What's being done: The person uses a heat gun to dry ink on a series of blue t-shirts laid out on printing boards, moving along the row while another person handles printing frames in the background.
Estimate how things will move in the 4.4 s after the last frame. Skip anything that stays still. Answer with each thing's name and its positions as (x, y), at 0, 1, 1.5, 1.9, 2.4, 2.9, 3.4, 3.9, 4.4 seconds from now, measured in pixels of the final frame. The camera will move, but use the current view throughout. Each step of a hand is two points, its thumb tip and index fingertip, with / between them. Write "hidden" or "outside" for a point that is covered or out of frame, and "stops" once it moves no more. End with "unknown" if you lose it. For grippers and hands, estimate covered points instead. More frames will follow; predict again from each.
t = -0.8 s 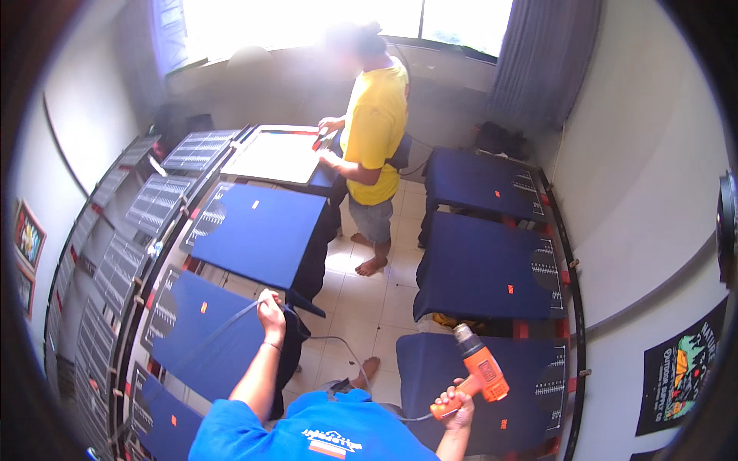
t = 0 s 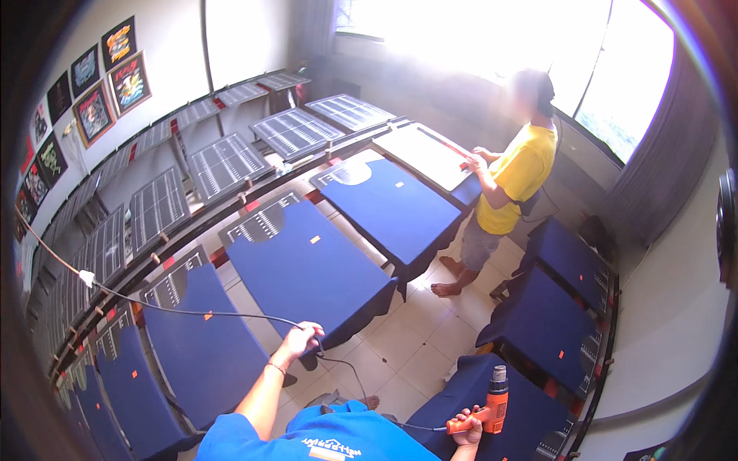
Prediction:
black power cord: (297, 326) (259, 362) stops
left hand: (314, 330)/(320, 331) (264, 356)/(272, 360) stops

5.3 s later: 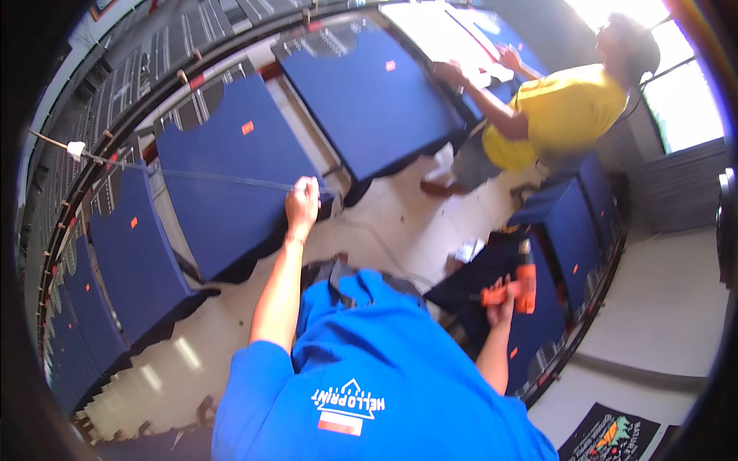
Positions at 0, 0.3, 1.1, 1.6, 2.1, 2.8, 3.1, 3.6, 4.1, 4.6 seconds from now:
orange heat gun: (524, 285) (525, 286) (525, 287) (524, 287) (523, 287) (523, 287) (522, 287) (523, 286) (523, 290) (588, 302)
black power cord: (300, 189) (300, 189) (301, 190) (302, 192) (302, 192) (301, 191) (302, 192) (312, 174) (279, 163) (525, 154)
left hand: (315, 179)/(317, 189) (315, 179)/(317, 188) (315, 180)/(318, 188) (314, 181)/(317, 187) (314, 180)/(315, 187) (314, 180)/(316, 187) (315, 180)/(316, 188) (273, 178)/(278, 177) (242, 149)/(256, 150) (539, 172)/(537, 174)

